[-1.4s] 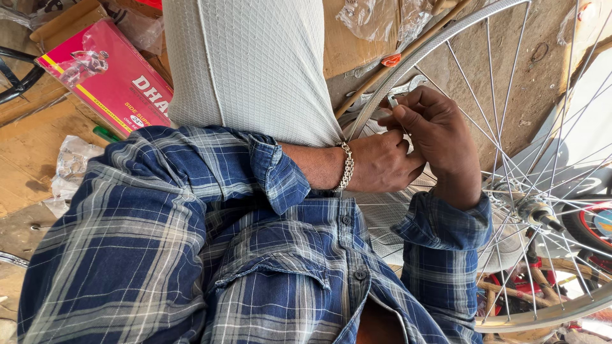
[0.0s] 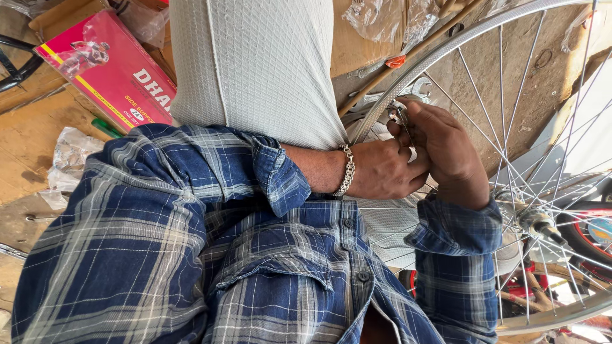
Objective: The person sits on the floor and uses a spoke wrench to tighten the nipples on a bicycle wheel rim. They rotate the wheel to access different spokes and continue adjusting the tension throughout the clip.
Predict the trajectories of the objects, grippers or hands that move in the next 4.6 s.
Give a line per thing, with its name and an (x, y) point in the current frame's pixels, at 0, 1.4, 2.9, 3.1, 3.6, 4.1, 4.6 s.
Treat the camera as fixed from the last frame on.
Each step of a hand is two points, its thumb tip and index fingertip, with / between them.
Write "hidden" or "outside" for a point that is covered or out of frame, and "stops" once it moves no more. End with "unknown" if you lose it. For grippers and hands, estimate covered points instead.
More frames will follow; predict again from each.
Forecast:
left hand: (407, 181)/(415, 166) (404, 182)/(406, 171) stops
right hand: (416, 107)/(396, 104) (397, 124)/(405, 130) (406, 116)/(407, 121) (386, 128)/(407, 119) (375, 119)/(384, 121) (401, 118)/(394, 99) (391, 126)/(397, 120)

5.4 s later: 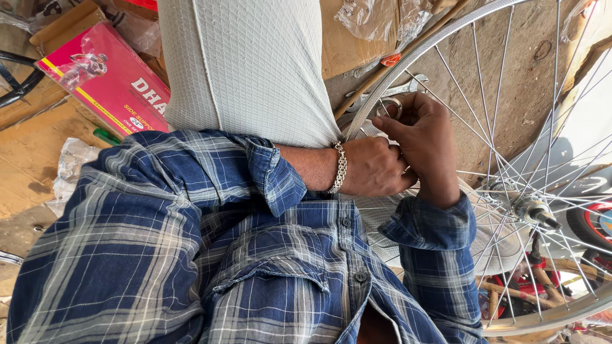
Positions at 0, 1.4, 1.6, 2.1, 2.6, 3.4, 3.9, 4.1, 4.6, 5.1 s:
silver spoked bicycle wheel: (523, 205) (524, 202) (524, 202) (522, 204) (522, 203) (520, 204) (519, 204) (519, 206) (549, 228) (515, 220)
round metal spoke wrench: (388, 109) (387, 104) (385, 105) (385, 107) (385, 106) (382, 109) (382, 110) (384, 109) (400, 130) (386, 122)
left hand: (397, 179)/(398, 170) (400, 176)/(403, 166) (396, 175)/(399, 166) (399, 177)/(405, 168) (398, 179)/(402, 170) (396, 179)/(400, 171) (395, 179)/(398, 169) (395, 181)/(390, 172) (399, 141)/(421, 120) (380, 98)/(373, 98)
right hand: (377, 118)/(390, 109) (386, 112)/(385, 116) (378, 115)/(395, 102) (393, 102)/(380, 101) (392, 116)/(390, 116) (373, 116)/(379, 100) (378, 120)/(380, 105) (375, 120)/(396, 117) (384, 134)/(390, 126) (386, 126)/(390, 121)

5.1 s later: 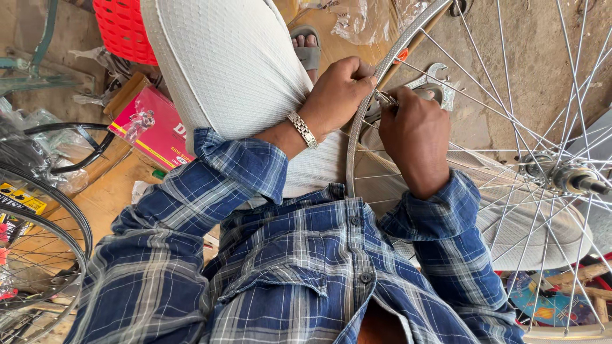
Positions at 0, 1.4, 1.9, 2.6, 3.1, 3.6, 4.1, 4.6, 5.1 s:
left hand: (377, 79)/(372, 81) (379, 92)/(373, 92) stops
right hand: (386, 103)/(391, 98) (392, 109)/(397, 90) (382, 114)/(398, 89) (389, 109)/(418, 94) (383, 112)/(395, 107) (380, 118)/(401, 94) (389, 111)/(414, 99) (388, 114)/(402, 104) (386, 110)/(412, 101)

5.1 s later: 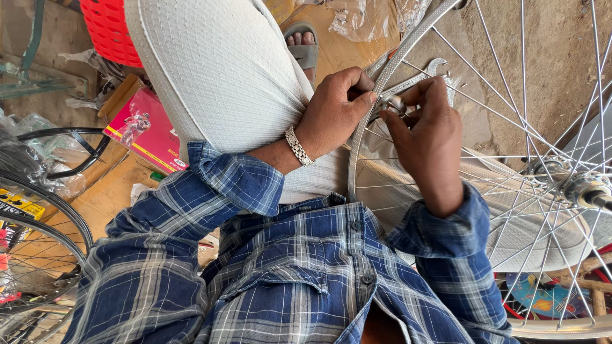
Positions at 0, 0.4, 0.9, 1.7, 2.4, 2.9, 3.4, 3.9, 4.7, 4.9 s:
silver spoked bicycle wheel: (571, 183) (573, 182) (573, 184) (580, 182) (574, 185) (572, 187) (607, 181) outside outside outside
round metal spoke wrench: (395, 105) (392, 106) (395, 103) (397, 102) (393, 100) (414, 108) (419, 107) (485, 68) (457, 53) (454, 50)
left hand: (377, 97)/(371, 96) (375, 98)/(371, 96) (377, 98)/(373, 96) (377, 96)/(373, 95) (377, 98)/(371, 95) (378, 99)/(373, 98) (383, 90)/(405, 98) (442, 24)/(431, 93) (433, 20)/(418, 84) (436, 16)/(423, 81)
right hand: (385, 113)/(411, 102) (376, 121)/(402, 107) (390, 119)/(396, 110) (384, 119)/(402, 85) (395, 105)/(406, 102) (409, 111)/(420, 109) (421, 98)/(433, 100) (496, 62)/(512, 59) (452, 61)/(465, 58) (454, 60)/(467, 49)

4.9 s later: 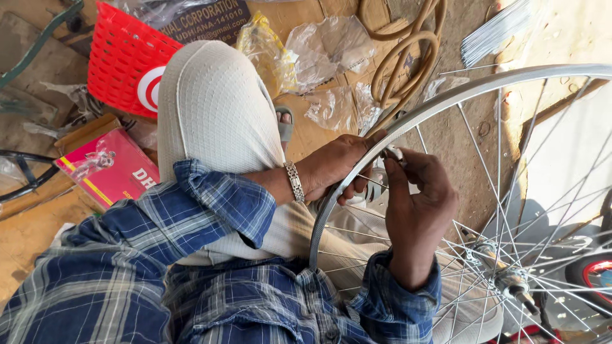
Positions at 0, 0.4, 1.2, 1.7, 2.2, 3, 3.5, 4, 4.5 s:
silver spoked bicycle wheel: (501, 271) (489, 268) (481, 268) (481, 270) (481, 268) (489, 265) (492, 268) (503, 264) (502, 267)
round metal spoke wrench: (393, 154) (392, 156) (385, 155) (382, 159) (381, 157) (381, 157) (383, 158) (382, 158) (380, 153)
left hand: (383, 130)/(370, 170) (381, 132)/(370, 171) (376, 132)/(383, 157) (375, 134)/(382, 164) (374, 134)/(391, 148) (371, 132)/(377, 156) (371, 133)/(373, 162) (361, 143)/(375, 127) (357, 146)/(370, 145)
right hand: (393, 161)/(401, 156) (393, 161)/(402, 160) (387, 160)/(392, 153) (390, 160)/(392, 153) (378, 166)/(388, 167) (363, 167)/(386, 143) (380, 172)/(383, 167) (375, 156)/(387, 158) (381, 166)/(384, 161)

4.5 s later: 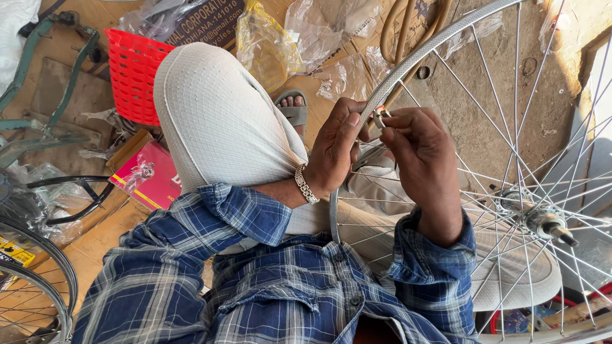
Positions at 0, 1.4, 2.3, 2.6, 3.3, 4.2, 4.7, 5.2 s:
left hand: (353, 116)/(370, 111) (355, 115)/(367, 115) (358, 115)/(371, 118) (355, 117)/(366, 117) (358, 115)/(368, 119) (356, 116)/(366, 121) stops
right hand: (384, 131)/(387, 124) (373, 128)/(385, 108) (379, 125)/(403, 106) (365, 135)/(393, 103) (376, 133)/(398, 118) (376, 139)/(383, 133) (365, 136)/(397, 105) (379, 139)/(383, 138)

